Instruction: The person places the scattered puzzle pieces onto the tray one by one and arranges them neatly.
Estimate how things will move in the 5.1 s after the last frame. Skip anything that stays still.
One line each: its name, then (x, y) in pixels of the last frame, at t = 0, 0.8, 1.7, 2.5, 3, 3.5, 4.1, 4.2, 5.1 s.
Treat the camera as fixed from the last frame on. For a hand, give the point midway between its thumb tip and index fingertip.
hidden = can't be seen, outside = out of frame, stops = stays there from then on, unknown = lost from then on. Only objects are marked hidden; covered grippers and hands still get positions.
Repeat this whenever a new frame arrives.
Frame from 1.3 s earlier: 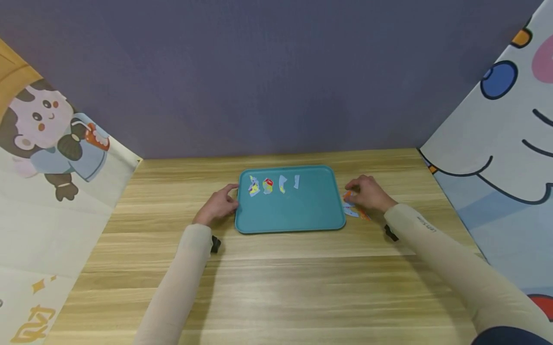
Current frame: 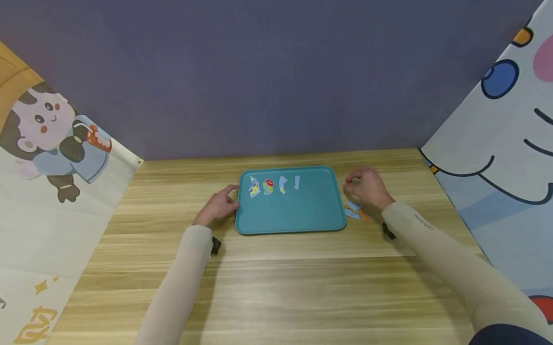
orange and blue puzzle piece: (347, 187) (328, 180) (310, 182) stops
right hand: (348, 185) (328, 181) (310, 183) (312, 181) (321, 179) (336, 181) (349, 189) (351, 194) (355, 208)

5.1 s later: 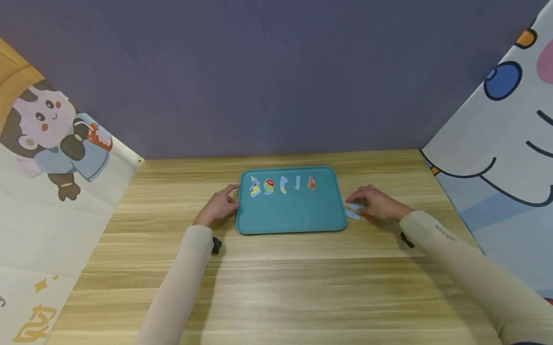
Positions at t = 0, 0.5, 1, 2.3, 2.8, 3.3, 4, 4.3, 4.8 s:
light blue triangular puzzle piece: (353, 206) (356, 204) (349, 194) hidden hidden hidden (273, 208) stops
right hand: (355, 208) (358, 206) (350, 196) (290, 206) (273, 207) (273, 207) (287, 195) (298, 192) (318, 192)

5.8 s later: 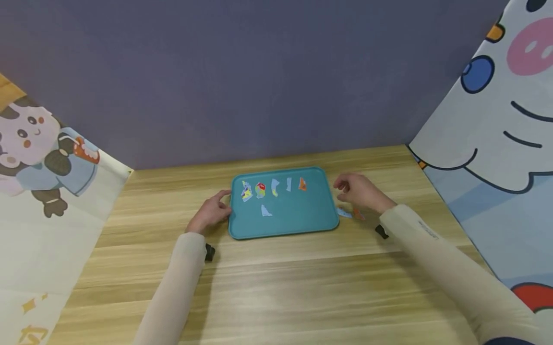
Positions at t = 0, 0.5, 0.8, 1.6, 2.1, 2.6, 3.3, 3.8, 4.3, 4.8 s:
long light blue puzzle piece with pink mark: (344, 213) (344, 213) (343, 212) (342, 210) (342, 199) (326, 198) (294, 204) (285, 211) stops
right hand: (339, 194) (344, 211) (345, 214) (345, 213) (346, 203) (330, 202) (297, 206) (288, 214) (289, 215) (298, 215)

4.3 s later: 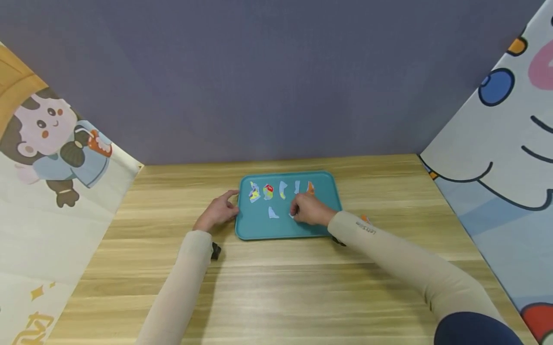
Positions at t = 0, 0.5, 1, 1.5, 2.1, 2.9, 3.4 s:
small orange puzzle piece: (365, 218) (365, 218) (365, 218) (365, 218) (365, 218) (363, 219) (350, 209)
right hand: (296, 218) (305, 218) (324, 217) (347, 215) (363, 223) (364, 223) (353, 213)

